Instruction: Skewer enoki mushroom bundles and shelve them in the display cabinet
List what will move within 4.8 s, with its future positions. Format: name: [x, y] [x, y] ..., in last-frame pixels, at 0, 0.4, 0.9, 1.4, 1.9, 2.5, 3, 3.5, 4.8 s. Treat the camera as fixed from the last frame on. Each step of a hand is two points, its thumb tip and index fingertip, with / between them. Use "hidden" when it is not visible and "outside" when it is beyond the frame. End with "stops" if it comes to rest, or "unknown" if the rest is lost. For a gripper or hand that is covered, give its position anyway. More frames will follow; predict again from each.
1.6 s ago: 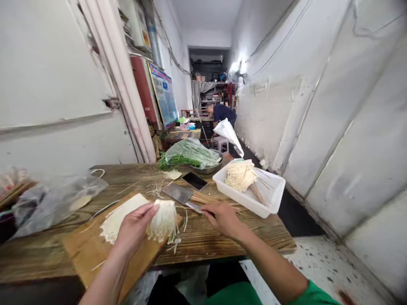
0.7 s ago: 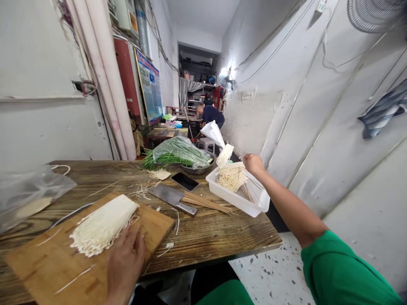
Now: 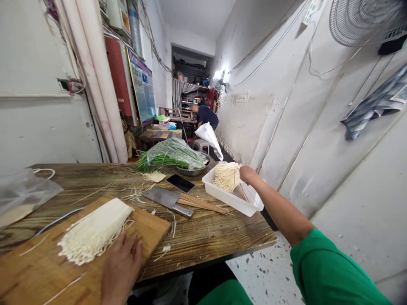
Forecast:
steel cleaver: [167, 199] [167, 199] [167, 199] [167, 199] [167, 199] [167, 199] [171, 198] [158, 204] [158, 214]
thick enoki mushroom cluster: [97, 230] [97, 230] [97, 230] [97, 230] [97, 230] [110, 227] [113, 225] [118, 231] hidden
left hand: [141, 242]/[139, 234] [140, 243]/[139, 235] [143, 241]/[141, 234] [146, 237]/[144, 231] [137, 242]/[139, 233] [132, 221]/[123, 193] [134, 218]/[130, 192] [142, 229]/[130, 198] unknown

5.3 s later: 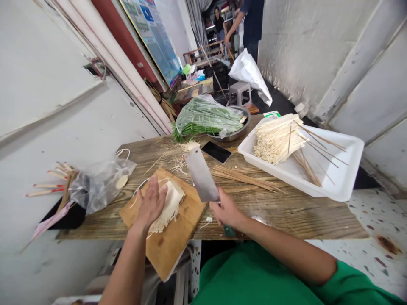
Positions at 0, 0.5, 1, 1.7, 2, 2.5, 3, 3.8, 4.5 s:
steel cleaver: [205, 181] [194, 189] [193, 190] [193, 192] [193, 193] [193, 194] [194, 195] [192, 193] [189, 196]
left hand: [168, 190]/[159, 178] [178, 193]/[169, 179] [180, 193]/[170, 179] unknown
right hand: [209, 201]/[211, 198] [199, 193]/[202, 194] [199, 194]/[202, 195] [199, 196]/[200, 198] [199, 197]/[200, 199] [198, 198]/[199, 201] [199, 199]/[200, 201] [197, 197]/[197, 198] [191, 200]/[193, 202]

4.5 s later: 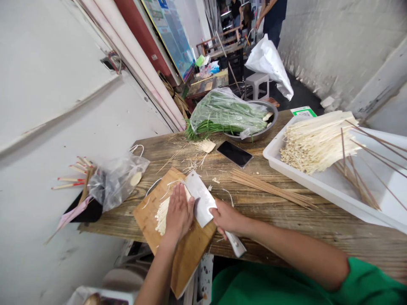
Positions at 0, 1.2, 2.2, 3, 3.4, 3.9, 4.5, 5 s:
steel cleaver: [205, 204] [176, 218] [194, 210] [177, 224] [169, 226] [166, 222] [151, 229] [169, 231]
left hand: [193, 201]/[184, 185] [170, 207]/[162, 191] [194, 203]/[179, 190] [174, 208]/[164, 193] [171, 206]/[161, 192] [165, 211]/[157, 194] [152, 216]/[145, 197] [168, 211]/[158, 194]
right hand: [208, 210]/[210, 213] [177, 229]/[176, 231] [197, 220]/[204, 218] [182, 232]/[179, 232] [175, 234]/[169, 238] [175, 241]/[175, 237] [162, 252]/[165, 241] [176, 242]/[171, 241]

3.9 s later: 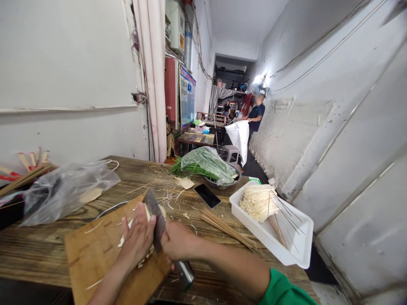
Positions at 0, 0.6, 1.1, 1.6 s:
steel cleaver: [159, 225] [151, 223] [163, 229] [175, 234]
left hand: [152, 221]/[145, 206] [144, 218]/[138, 204] [159, 219]/[150, 204] [170, 223]/[160, 210]
right hand: [161, 242]/[160, 241] [154, 243]/[156, 238] [165, 241]/[163, 237] [176, 245]/[176, 242]

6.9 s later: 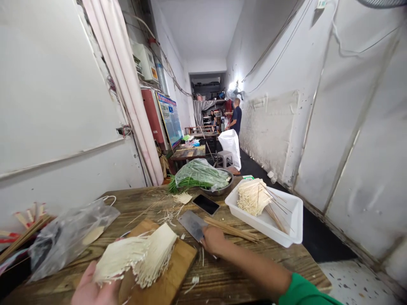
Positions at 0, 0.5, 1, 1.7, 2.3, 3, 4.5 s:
flat enoki mushroom slice: hidden [129, 273] [149, 268] [177, 261] [167, 274] [176, 281] [198, 262]
bare bamboo skewer: hidden hidden hidden hidden [244, 235] [271, 248] hidden
right hand: [206, 239]/[207, 233] [244, 233]/[242, 234] [254, 239]/[253, 240] [260, 241]/[258, 244] [270, 244]/[266, 247] [294, 256]/[292, 259] [242, 238]/[230, 235]

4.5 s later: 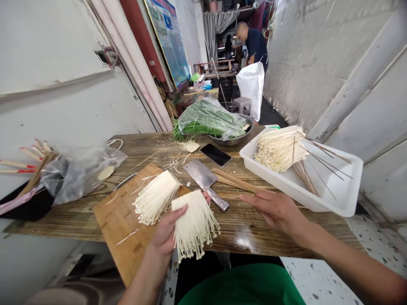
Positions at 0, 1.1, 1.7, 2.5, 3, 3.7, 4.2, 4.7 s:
flat enoki mushroom slice: [194, 222] [197, 226] [198, 229] [201, 224] [200, 225] [201, 227] stops
bare bamboo skewer: hidden hidden hidden hidden hidden hidden [283, 214] [294, 214]
left hand: [188, 207]/[199, 190] [195, 210]/[201, 194] [198, 209]/[204, 196] [199, 209]/[207, 196] [199, 210]/[207, 196] [202, 211]/[212, 202] [209, 213]/[217, 204] [215, 214]/[217, 208]
right hand: [258, 204]/[240, 198] [266, 209]/[247, 202] [270, 212]/[250, 204] [274, 212]/[252, 203] [274, 213]/[253, 204] [276, 213]/[254, 206] [276, 220]/[254, 212] [276, 221]/[256, 213]

